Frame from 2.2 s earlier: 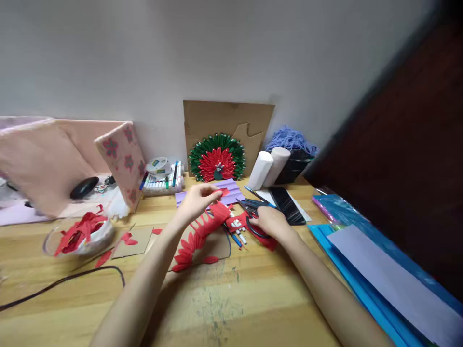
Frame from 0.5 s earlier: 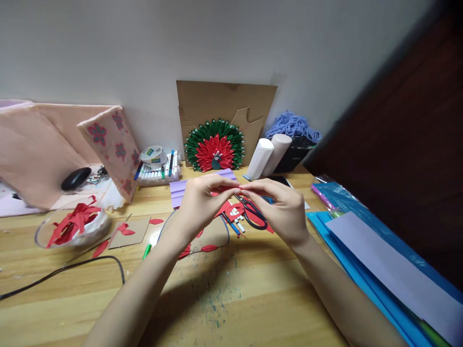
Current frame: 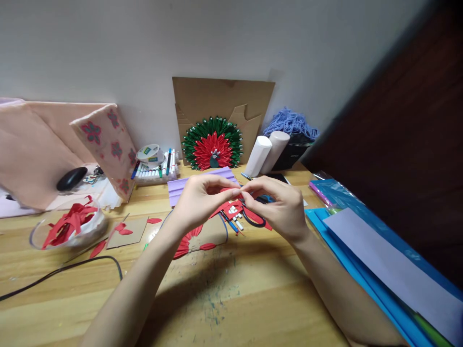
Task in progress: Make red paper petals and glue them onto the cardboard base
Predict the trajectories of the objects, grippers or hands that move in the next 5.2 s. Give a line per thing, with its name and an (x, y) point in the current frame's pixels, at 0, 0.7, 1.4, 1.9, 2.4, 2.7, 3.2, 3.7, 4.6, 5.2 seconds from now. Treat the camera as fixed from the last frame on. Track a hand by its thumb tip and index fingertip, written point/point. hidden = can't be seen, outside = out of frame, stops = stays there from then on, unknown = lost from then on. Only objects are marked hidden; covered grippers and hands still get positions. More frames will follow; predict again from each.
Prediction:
red paper petal: (239, 190) (240, 193) (241, 190) (241, 191) (236, 195) (235, 194) (234, 195) (236, 201) (236, 189) (230, 180)
left hand: (243, 193)/(240, 190) (242, 192)/(242, 189) (237, 192)/(247, 189) (238, 194)/(246, 193) (247, 200)/(245, 195) (246, 199)/(242, 195) (245, 199)/(243, 194) (240, 204)/(245, 203) (236, 174)/(232, 187) (247, 186)/(240, 191)
right hand: (246, 192)/(242, 194) (244, 195)/(242, 192) (246, 191)/(243, 190) (248, 196)/(243, 193) (249, 201)/(245, 203) (249, 204)/(242, 202) (250, 198)/(245, 198) (245, 203)/(245, 199) (247, 198)/(243, 198) (245, 195)/(239, 196)

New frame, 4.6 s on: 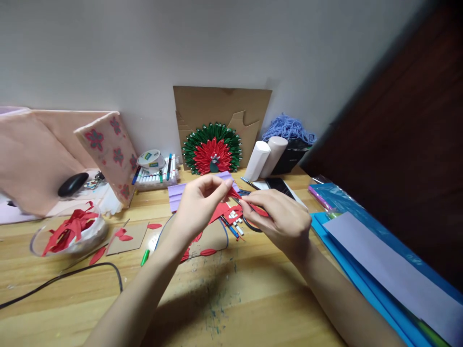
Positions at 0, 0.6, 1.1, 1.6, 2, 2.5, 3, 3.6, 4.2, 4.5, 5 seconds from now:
red paper petal: (236, 195) (230, 186) (229, 184) (228, 179) (228, 181) (235, 180) (241, 184) (239, 181) (241, 188) (241, 186) (242, 182)
left hand: (235, 180)/(231, 193) (246, 191)/(240, 197) (246, 191)/(241, 198) (241, 189)/(240, 194) (239, 192)/(235, 197) (232, 197)/(240, 194) (238, 191)/(239, 198) (242, 191)/(244, 189) (249, 199)/(245, 198) (248, 197)/(244, 197) (248, 191)/(245, 195)
right hand: (246, 203)/(242, 204) (244, 200)/(239, 201) (246, 199)/(241, 201) (243, 197)/(238, 197) (233, 207)/(233, 197) (227, 221)/(225, 207) (256, 185)/(256, 187) (239, 189)/(241, 186) (246, 194)/(247, 193) (248, 192)/(255, 187) (254, 196)/(251, 190)

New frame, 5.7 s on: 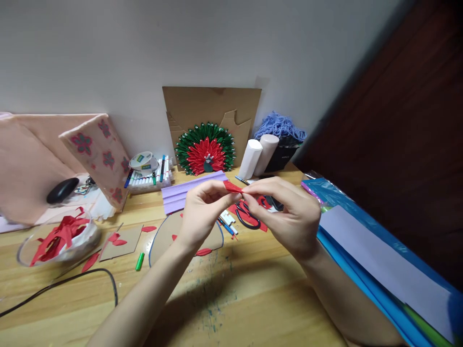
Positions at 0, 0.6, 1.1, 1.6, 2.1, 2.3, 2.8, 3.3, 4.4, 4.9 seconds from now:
red paper petal: (232, 187) (232, 189) (230, 187) (231, 186) (231, 186) (231, 191) (229, 189) (234, 196) (233, 197) (236, 197)
left hand: (245, 197)/(240, 192) (246, 198)/(243, 192) (241, 193)/(240, 189) (241, 192)/(240, 195) (243, 194)/(240, 192) (247, 199)/(242, 195) (243, 193)/(239, 194) (242, 193)/(234, 197) (238, 207)/(239, 188) (231, 201)/(233, 199)
right hand: (248, 196)/(243, 195) (249, 196)/(243, 198) (248, 197)/(248, 193) (250, 195)/(248, 195) (252, 197)/(253, 197) (250, 197)/(269, 197) (250, 201)/(263, 200) (249, 210)/(243, 216) (246, 197)/(242, 197) (246, 197)/(243, 197)

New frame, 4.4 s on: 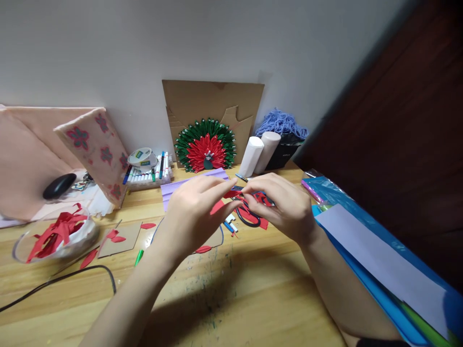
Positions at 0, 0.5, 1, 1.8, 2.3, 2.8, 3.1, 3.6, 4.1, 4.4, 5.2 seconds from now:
red paper petal: (234, 195) (238, 195) (232, 186) (226, 184) (232, 178) (225, 182) (222, 184) (231, 175) (243, 169) (248, 166) (257, 163)
pleated purple paper: (190, 180) (190, 180) (190, 180) (190, 180) (190, 180) (190, 180) (190, 180) (190, 180) (190, 180) (194, 194) (193, 185)
cut red paper sheet: hidden hidden hidden hidden hidden hidden hidden (212, 203) (213, 204) (213, 202) (196, 186)
left hand: (240, 205)/(242, 185) (233, 198)/(235, 196) (236, 191)/(231, 187) (239, 185)/(235, 195) (239, 184)/(236, 190) (237, 184)/(232, 193) (234, 185)/(233, 194) (200, 181)/(198, 187) (209, 208)/(202, 199) (211, 208)/(207, 204) (192, 185)/(197, 183)
right hand: (248, 195)/(244, 194) (248, 194)/(246, 194) (250, 191)/(246, 194) (246, 194)/(242, 197) (247, 193)/(243, 196) (241, 196)/(238, 200) (241, 197)/(238, 199) (245, 186)/(242, 187) (259, 181)/(258, 182) (262, 178)/(262, 180) (273, 179)/(272, 181)

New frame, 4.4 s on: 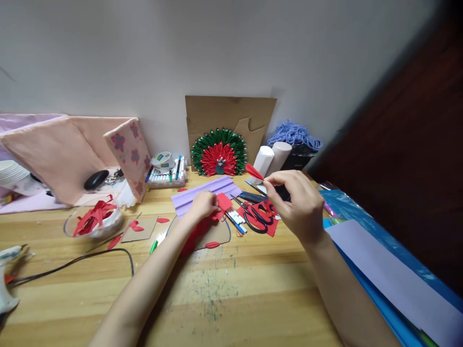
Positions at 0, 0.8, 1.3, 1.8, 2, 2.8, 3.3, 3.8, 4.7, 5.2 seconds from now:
red paper petal: (254, 172) (262, 170) (250, 178) (180, 221) (169, 224) (142, 243) outside outside (165, 233) (83, 271)
white hot glue gun: (7, 275) (7, 275) (7, 275) (7, 275) (7, 275) (7, 275) (7, 275) outside (230, 260) (139, 221)
cut red paper sheet: (222, 203) (207, 188) (208, 181) (220, 203) stops
rounded cardboard base with red petals: (205, 233) (205, 233) (205, 233) (184, 239) (176, 241) (193, 232) stops
left hand: (220, 210)/(216, 205) (204, 187)/(209, 185) (191, 190)/(193, 189) (177, 244)/(181, 228) (164, 237)/(166, 224) (143, 254)/(151, 252) (8, 324)/(23, 314) outside (158, 248)/(160, 239) (61, 303)/(78, 277)
right hand: (267, 183)/(266, 185) (276, 184)/(275, 186) (263, 190)/(262, 191) (189, 227)/(191, 230) (179, 231)/(180, 235) (145, 257)/(144, 262) (72, 314)/(83, 291) outside/(9, 288) (214, 277)/(213, 266) (118, 240)/(136, 225)

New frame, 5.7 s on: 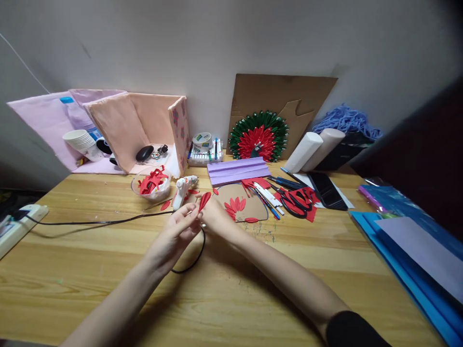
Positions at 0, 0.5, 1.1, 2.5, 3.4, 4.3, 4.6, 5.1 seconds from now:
red paper petal: (205, 200) (258, 207) (259, 200) (248, 206) stops
left hand: (201, 211)/(200, 208) (257, 214)/(255, 213) (250, 217)/(249, 224) (238, 233)/(241, 237) (257, 237)/(251, 214) (232, 234)/(234, 220) (227, 233)/(230, 219) (224, 230)/(227, 219)
right hand: (204, 200)/(199, 201) (260, 212)/(252, 204) (258, 206)/(255, 207) (254, 204)/(251, 205) (254, 201)/(250, 201) (256, 208)/(246, 208) (259, 204)/(251, 204) (252, 204)/(249, 202)

